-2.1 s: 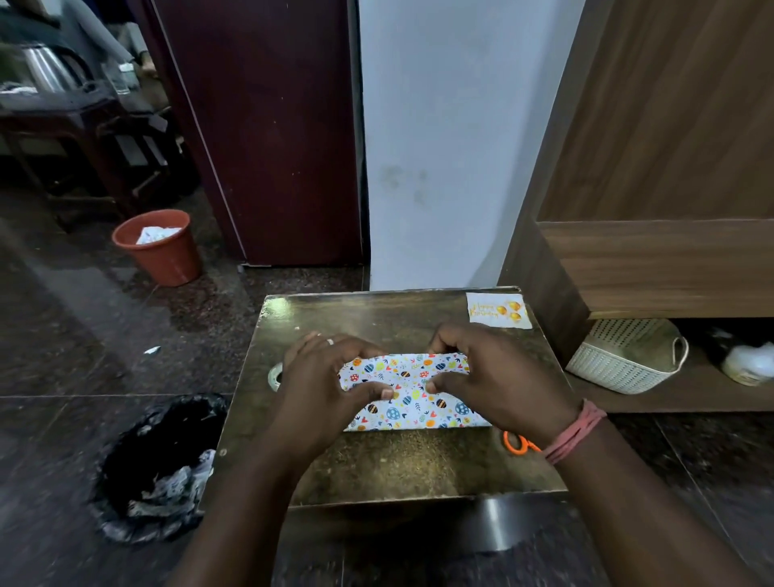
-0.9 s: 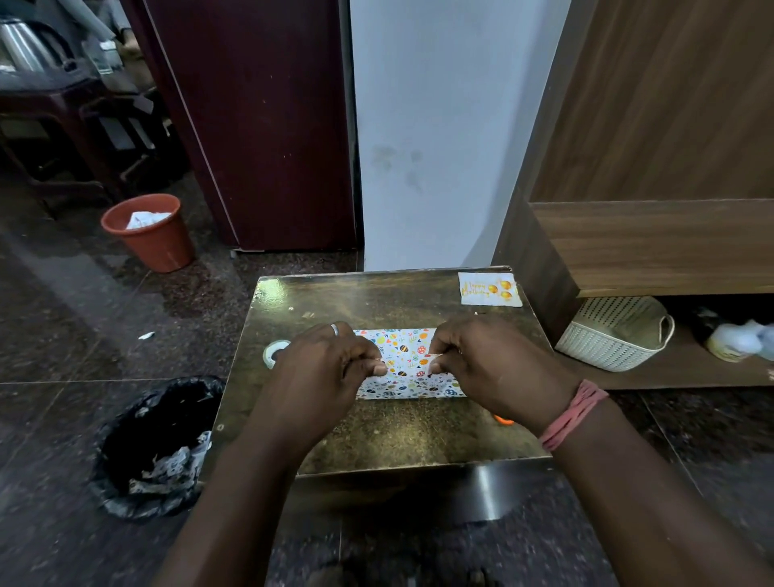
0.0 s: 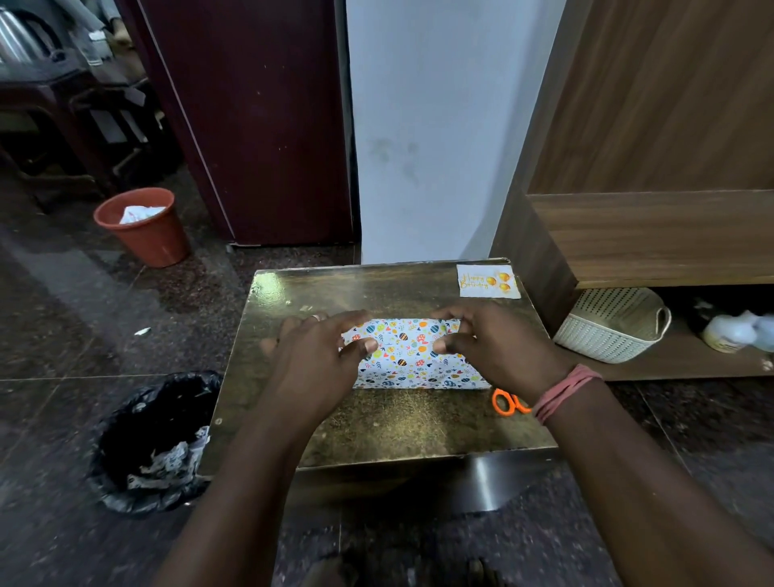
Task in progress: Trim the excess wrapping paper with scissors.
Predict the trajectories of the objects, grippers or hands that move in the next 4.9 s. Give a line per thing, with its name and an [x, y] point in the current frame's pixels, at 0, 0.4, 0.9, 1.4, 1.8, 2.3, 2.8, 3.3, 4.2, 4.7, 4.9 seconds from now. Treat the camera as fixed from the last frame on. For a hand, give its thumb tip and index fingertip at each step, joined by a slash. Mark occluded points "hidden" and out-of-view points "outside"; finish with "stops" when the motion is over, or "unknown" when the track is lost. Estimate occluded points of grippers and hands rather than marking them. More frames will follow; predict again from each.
patterned wrapping paper around a box: [405, 353] [407, 354] [391, 353] [388, 352] [397, 352] [400, 350] [399, 348] [402, 351] [411, 352] [400, 351] [382, 351]
left hand: [374, 330]/[368, 305] [369, 331]/[367, 315] [334, 301]/[325, 283] [353, 342]/[342, 343] [352, 340]/[342, 342] [357, 338]/[357, 338] [359, 353]/[358, 348] [364, 343]/[354, 346] [396, 336]/[382, 312] [395, 325]/[381, 311] [349, 311]/[348, 294]
right hand: [430, 340]/[430, 315] [428, 335]/[433, 314] [410, 337]/[413, 312] [402, 340]/[412, 314] [412, 334]/[482, 305] [424, 329]/[487, 284] [431, 323]/[471, 291] [430, 323]/[467, 298] [430, 324]/[456, 304] [409, 338]/[415, 316] [408, 333]/[414, 309]

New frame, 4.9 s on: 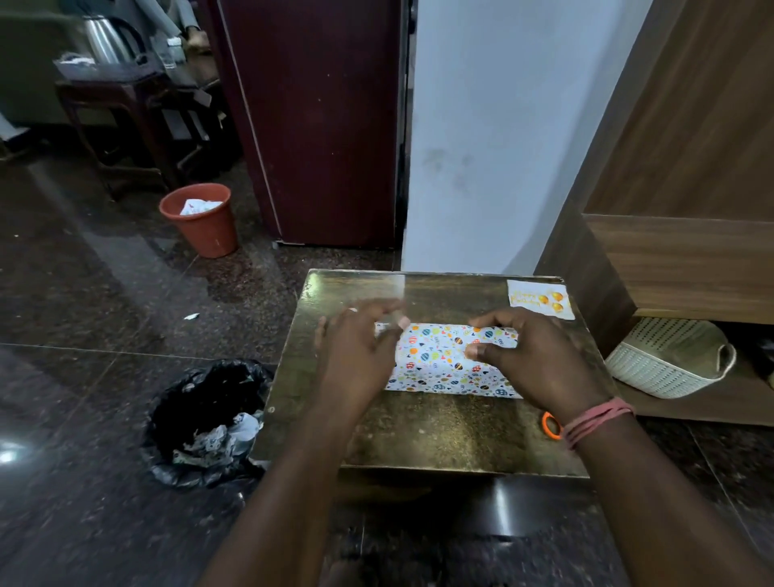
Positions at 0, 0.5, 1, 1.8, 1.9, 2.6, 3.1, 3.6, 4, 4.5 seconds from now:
patterned wrapping paper around a box: [445, 359] [456, 374] stops
small clear tape roll: [331, 344] [333, 346] [402, 294] [443, 314] [440, 312] [420, 325] [422, 334] [449, 350] [440, 338] [432, 319]
orange-handled scissors: [550, 424] [550, 424] [550, 424] [550, 424] [550, 424] hidden hidden [559, 409] [574, 370] [572, 284]
left hand: [404, 316]/[403, 301] [343, 361]/[335, 311] [401, 319]/[382, 264] [426, 323]/[432, 288] [419, 312]/[435, 296] [414, 338]/[452, 297] [420, 351]/[456, 301] [445, 358]/[484, 310] [450, 348]/[479, 304] [444, 330]/[469, 296]
right hand: [463, 344]/[469, 321] [476, 305]/[476, 294] [442, 312]/[442, 280] [449, 316]/[440, 309] [452, 314]/[445, 309] [465, 287]/[459, 285] [462, 294]/[458, 283] [556, 411]/[574, 401] [566, 385]/[584, 398] [553, 330]/[550, 335]

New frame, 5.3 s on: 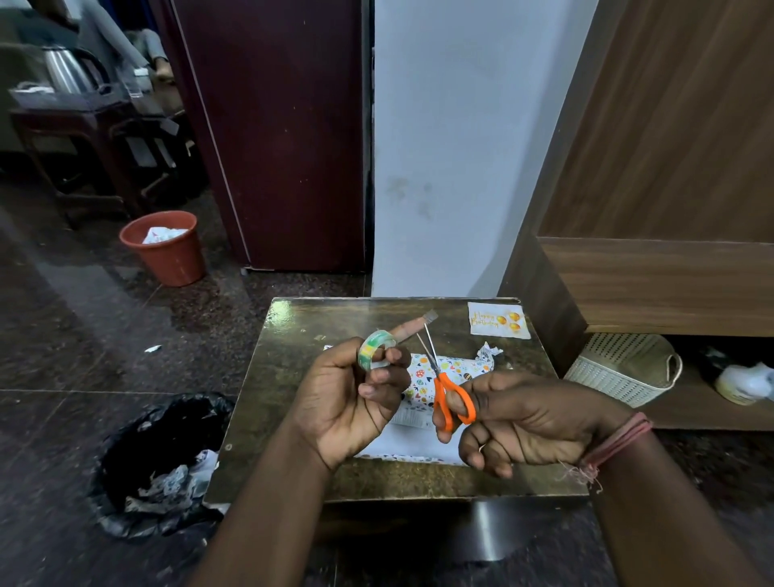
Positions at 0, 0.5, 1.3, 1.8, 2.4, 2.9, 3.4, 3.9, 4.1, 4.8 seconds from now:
orange-handled scissors: [443, 381] [440, 374] [440, 380] [443, 377] [447, 373] [465, 378] [456, 392] [463, 321] [455, 326] [451, 323]
left hand: [395, 356]/[429, 337] [406, 367]/[437, 343] [402, 363]/[434, 349] [391, 368]/[421, 317] [387, 373]/[421, 325] [383, 365]/[412, 325] [390, 366]/[409, 315] [393, 354]/[411, 308] [396, 359]/[410, 310] [393, 364]/[408, 314]
right hand: [450, 409]/[438, 427] [448, 403]/[437, 421] [451, 419]/[444, 426] [450, 410]/[446, 423] [450, 408]/[448, 419] [478, 408]/[467, 429] [471, 420]/[459, 441] [458, 355]/[438, 355] [451, 361]/[428, 362] [445, 356]/[426, 353]

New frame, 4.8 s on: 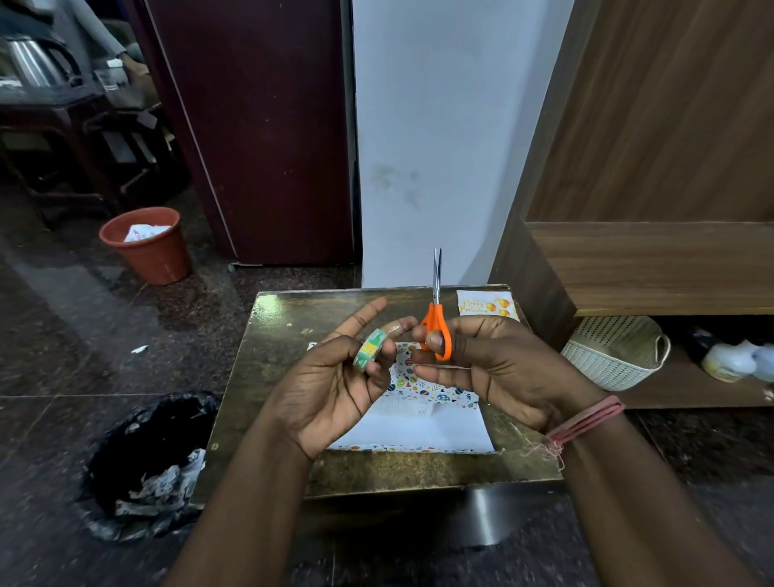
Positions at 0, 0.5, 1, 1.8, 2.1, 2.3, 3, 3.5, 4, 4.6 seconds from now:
small clear tape roll: [370, 349] [347, 337] [351, 338] [367, 344] [363, 343] [368, 345] [368, 347] [366, 341] [354, 332] [354, 331]
orange-handled scissors: [435, 310] [438, 339] [444, 298] [429, 302] [434, 304] [424, 307] [437, 296] [444, 290] [424, 359] [423, 370]
left hand: [379, 355]/[394, 303] [363, 340]/[378, 288] [369, 344]/[381, 291] [388, 351]/[390, 300] [384, 352]/[391, 299] [384, 350]/[391, 301] [379, 346]/[391, 309] [369, 330]/[387, 310] [367, 337]/[385, 311] [366, 337]/[384, 310]
right hand: [431, 344]/[414, 343] [441, 366]/[429, 379] [435, 330]/[422, 328] [417, 328]/[401, 332] [426, 332]/[406, 336] [415, 335]/[396, 335] [425, 319]/[408, 324] [427, 318]/[415, 325] [426, 384]/[419, 409] [428, 396]/[423, 418]

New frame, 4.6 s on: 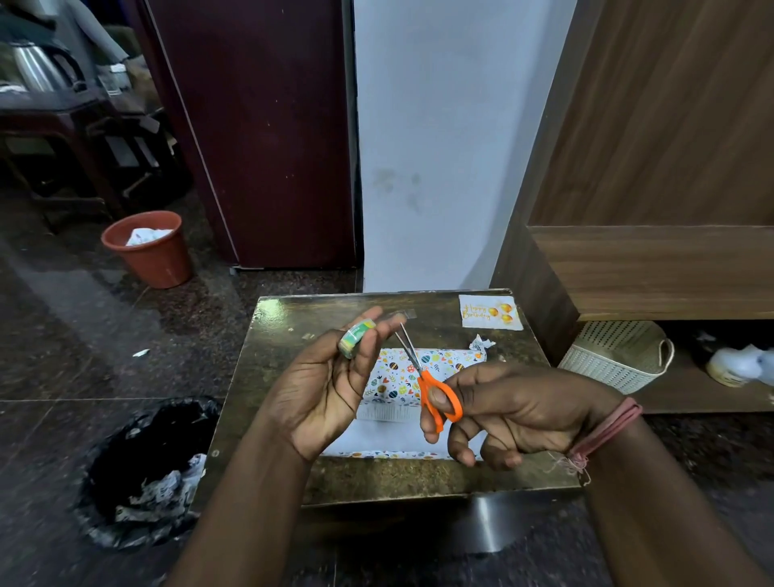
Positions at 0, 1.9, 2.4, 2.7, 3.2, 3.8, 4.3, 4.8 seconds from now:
patterned wrapping paper around a box: [395, 403] [395, 403] [395, 403] [395, 403] [395, 403] [395, 403] [395, 403] [411, 415]
small clear tape roll: [356, 338] [423, 365] [422, 377] [417, 380] [459, 337] [514, 362] hidden hidden
orange-handled scissors: [426, 379] [522, 413] stops
piece of clear tape: hidden hidden hidden hidden hidden [432, 315] [435, 329] [453, 338]
left hand: [368, 344]/[386, 316] [430, 366]/[413, 284] [426, 376]/[404, 287] [423, 374]/[408, 277] [430, 354]/[398, 274] [408, 345]/[402, 297] [409, 355]/[396, 298] [396, 478]/[399, 426]
right hand: [430, 404]/[425, 426] [504, 353]/[508, 357] [442, 353]/[434, 355] [434, 363]/[429, 361] [471, 350]/[471, 338] [502, 364]/[509, 357] [443, 327]/[437, 331] [463, 329]/[459, 335]

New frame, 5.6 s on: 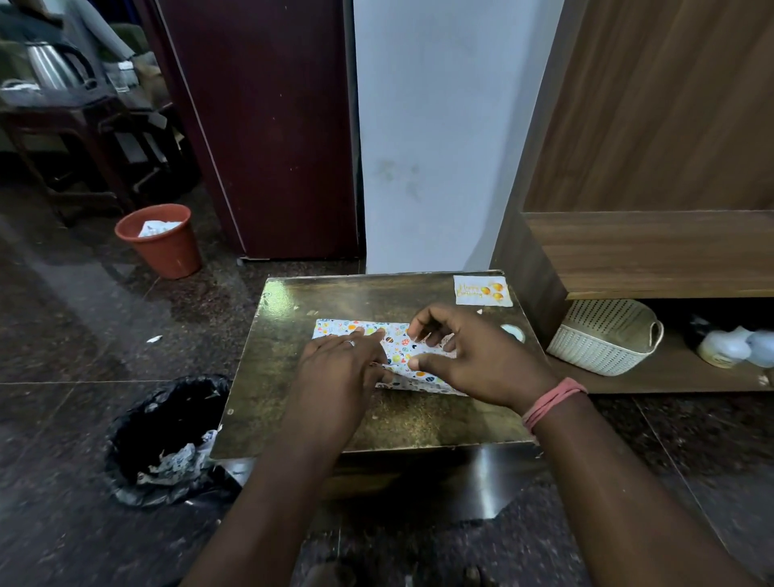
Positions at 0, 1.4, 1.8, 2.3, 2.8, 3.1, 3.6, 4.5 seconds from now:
patterned wrapping paper around a box: [397, 355] [391, 345] [385, 344] [366, 352] [360, 357] [358, 357] [351, 358] [400, 349]
piece of clear tape: hidden [415, 307] [407, 312] [370, 333] hidden hidden hidden hidden
left hand: [382, 373]/[384, 362] [374, 337]/[380, 306] [378, 341]/[372, 307] [367, 327]/[370, 313] [363, 325]/[368, 310] [361, 324]/[367, 309] [360, 322]/[367, 310] [337, 302]/[350, 289]
right hand: [409, 363]/[413, 339] [408, 339]/[410, 302] [411, 343]/[406, 309] [376, 337]/[374, 341] [364, 340]/[371, 344] [362, 339]/[369, 342] [361, 338]/[366, 336] [530, 332]/[520, 335]

